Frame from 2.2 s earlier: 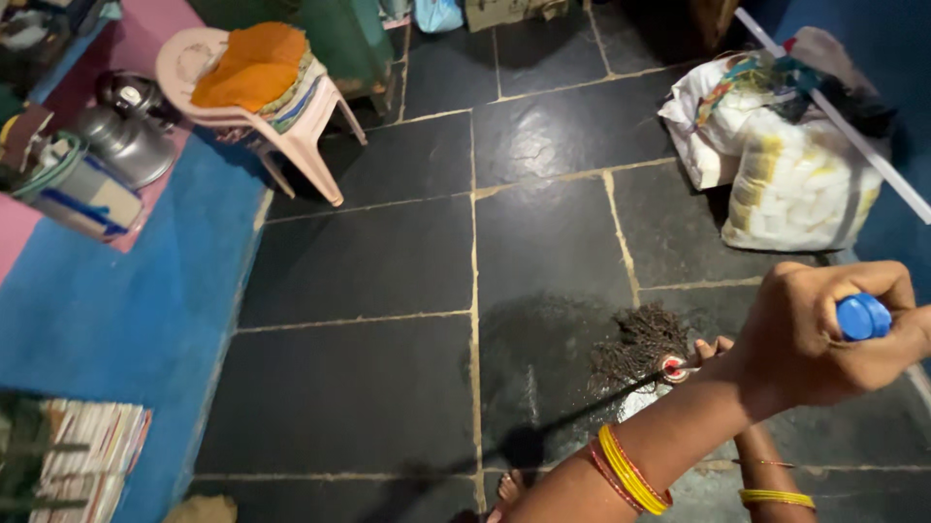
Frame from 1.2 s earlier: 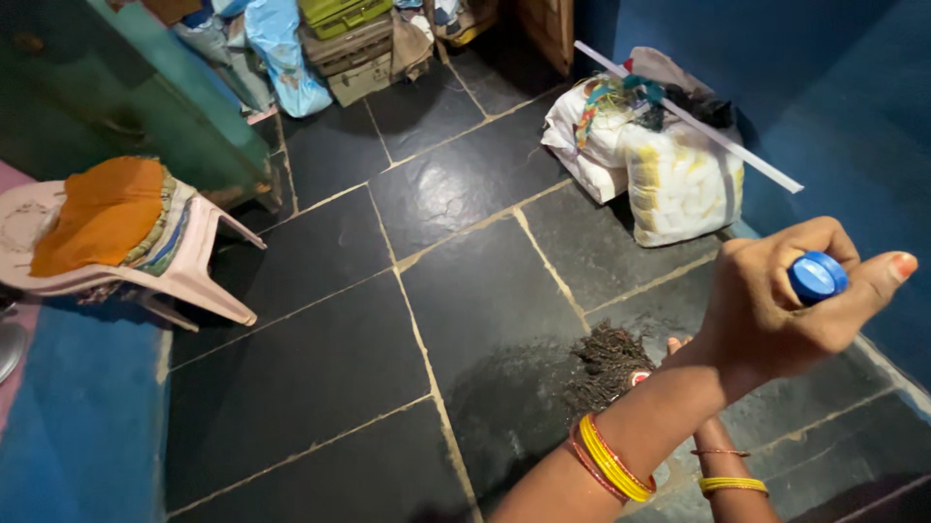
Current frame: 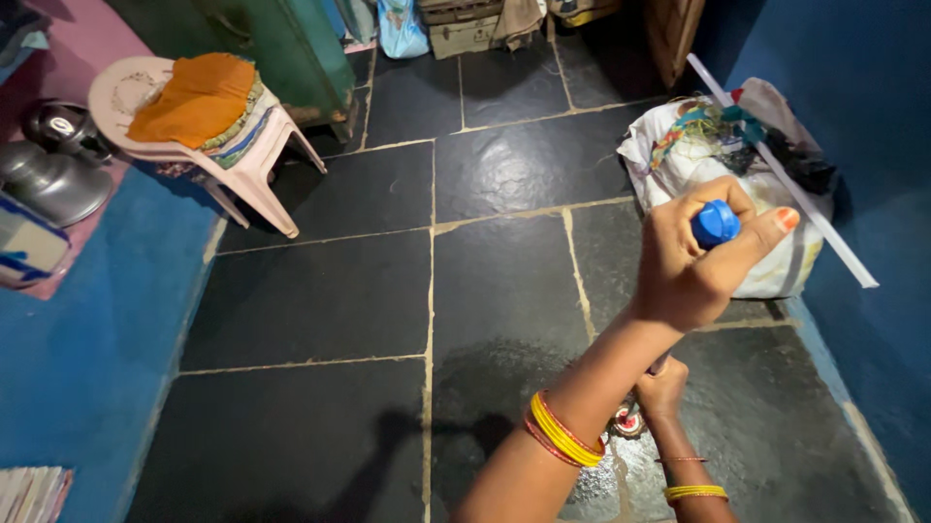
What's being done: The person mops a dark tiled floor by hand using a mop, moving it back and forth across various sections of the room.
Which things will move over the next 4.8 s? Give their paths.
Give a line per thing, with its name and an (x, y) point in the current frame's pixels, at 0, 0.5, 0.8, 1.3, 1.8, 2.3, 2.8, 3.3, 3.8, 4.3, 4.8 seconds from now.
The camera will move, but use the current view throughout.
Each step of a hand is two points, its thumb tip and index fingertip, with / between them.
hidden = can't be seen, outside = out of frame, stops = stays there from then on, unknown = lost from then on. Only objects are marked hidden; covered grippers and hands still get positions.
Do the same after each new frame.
blue-handled string mop: (655, 363) (652, 348) (660, 344) (666, 337) (698, 326) (629, 323) (591, 245) (555, 249) (549, 244) (546, 237) (551, 246)
left hand: (783, 216)/(742, 257) (737, 209)/(698, 249) (742, 212)/(706, 245) (772, 218)/(731, 246) (872, 206)/(816, 233) (856, 127)/(756, 218) (660, 201)/(636, 226) (692, 252)/(665, 226) (682, 171)/(650, 167) (671, 109)/(651, 135) (642, 137)/(624, 169)
right hand: (630, 353)/(642, 359) (637, 348)/(641, 358) (638, 344)/(647, 360) (638, 341)/(645, 358) (653, 335)/(662, 343) (605, 265)/(611, 262) (560, 241)/(580, 220) (570, 243)/(573, 226) (569, 224)/(574, 209) (577, 219)/(580, 207) (577, 220)/(576, 211)

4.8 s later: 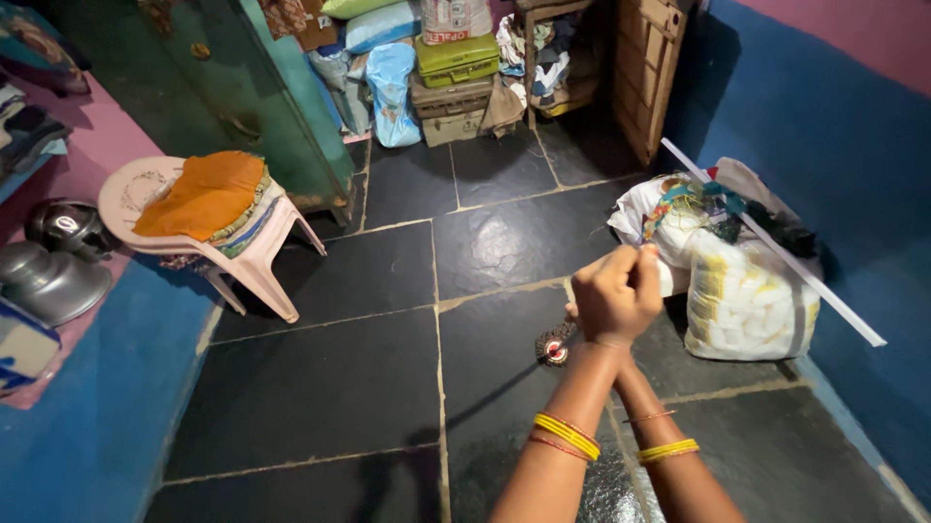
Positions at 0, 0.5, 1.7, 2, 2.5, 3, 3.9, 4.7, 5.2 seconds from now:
blue-handled string mop: (561, 343) (598, 334) (599, 347) (580, 351) (584, 310) (561, 279) (571, 233) (566, 222) (541, 228)
left hand: (650, 245)/(636, 275) (621, 282)/(609, 297) (621, 339)/(625, 361) (627, 320)/(620, 340) (603, 278)/(596, 282) (574, 253)/(573, 232) (616, 68)/(608, 87) (611, 74)/(610, 91) (571, 97)/(571, 122)
right hand: (578, 308)/(576, 299) (633, 272)/(614, 270) (614, 353)/(621, 372) (603, 314)/(618, 339) (575, 259)/(592, 282) (556, 196)/(568, 217) (549, 180)/(555, 186) (545, 199)/(551, 202) (540, 271)/(552, 268)

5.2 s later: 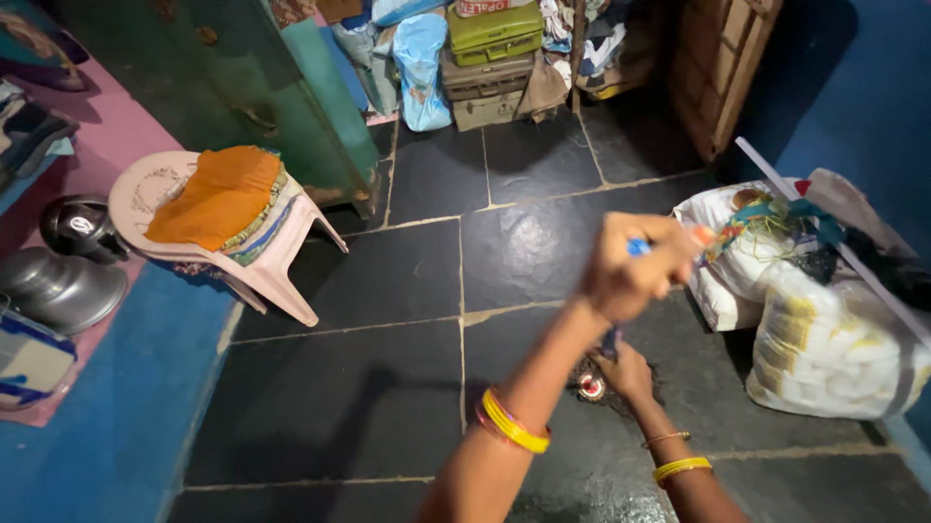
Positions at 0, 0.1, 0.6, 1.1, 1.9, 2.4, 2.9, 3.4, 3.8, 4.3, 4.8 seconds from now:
blue-handled string mop: (610, 341) (610, 370) (622, 297) (579, 330) (574, 317) (576, 323) (581, 324) (588, 349) (543, 380) (478, 361) (518, 377)
left hand: (707, 240)/(698, 273) (728, 240)/(716, 284) (805, 258)/(777, 304) (708, 241)/(680, 278) (592, 192)/(593, 213) (591, 184)/(590, 212) (593, 173)/(592, 199) (640, 249)/(613, 290) (623, 403)/(579, 391) (571, 318)/(579, 292) (507, 221)/(489, 217)
right hand: (594, 354)/(609, 349) (596, 353)/(611, 347) (604, 321)/(610, 307) (582, 348)/(591, 326) (562, 341)/(576, 342) (565, 345)/(574, 344) (569, 349)/(583, 358) (562, 377)/(576, 379) (518, 377)/(526, 378) (503, 364)/(499, 351) (470, 355)/(472, 340)

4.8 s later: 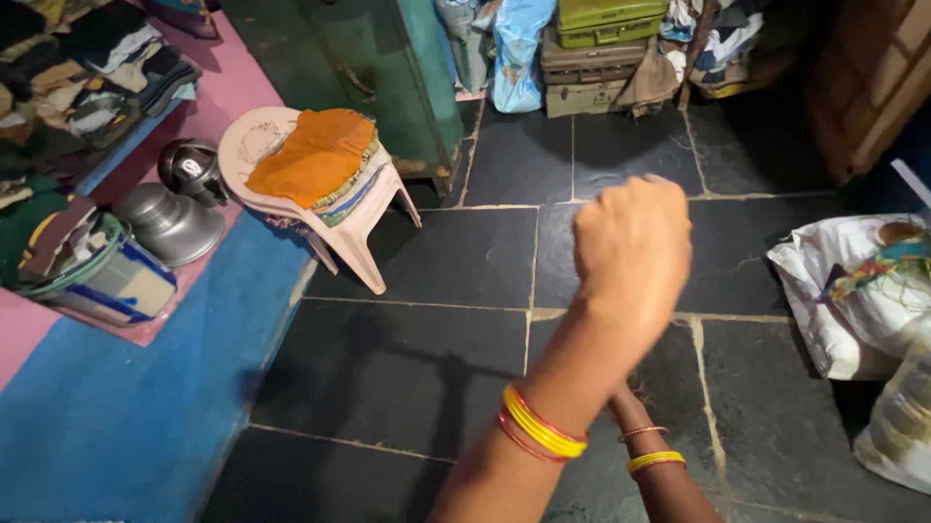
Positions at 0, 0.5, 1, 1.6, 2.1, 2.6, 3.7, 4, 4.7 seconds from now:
blue-handled string mop: (628, 386) (622, 339) (707, 358) (683, 330) (682, 325) (708, 332) (773, 382) (799, 438) (848, 432)
left hand: (674, 217)/(652, 210) (677, 256)/(623, 219) (883, 202)/(820, 180) (818, 175)/(762, 167) (708, 187)/(691, 175) (773, 182)/(737, 179) (852, 289)/(802, 310) outside/(893, 352) outside
right hand: (559, 351)/(560, 335) (615, 369)/(633, 376) (679, 372)/(687, 367) (653, 375)/(668, 374) (654, 378)/(678, 383) (684, 386)/(699, 382) (739, 411)/(748, 397) (769, 411)/(780, 393) (780, 466)/(823, 457)

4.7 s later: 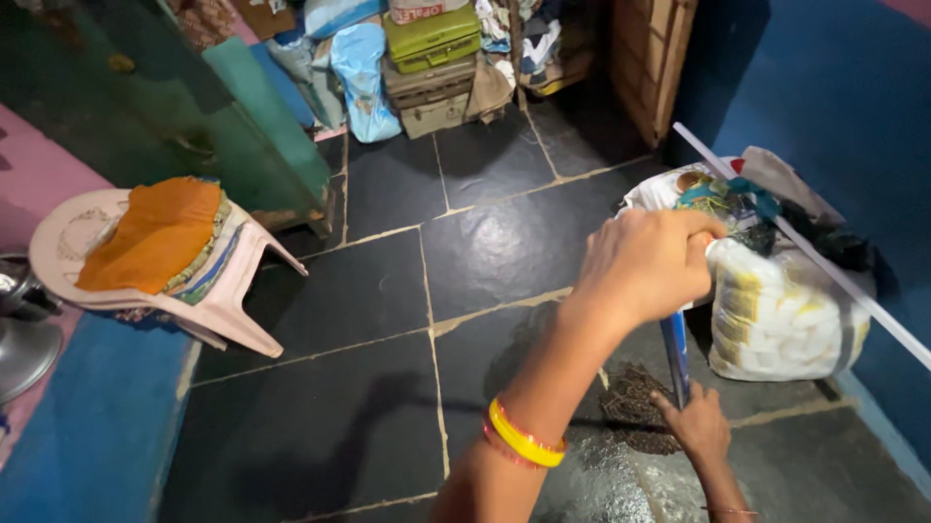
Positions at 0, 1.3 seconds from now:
blue-handled string mop: (676, 363) (654, 317)
left hand: (700, 243)/(712, 234) (709, 290)/(727, 260)
right hand: (656, 401)/(688, 382) (606, 307)/(622, 298)

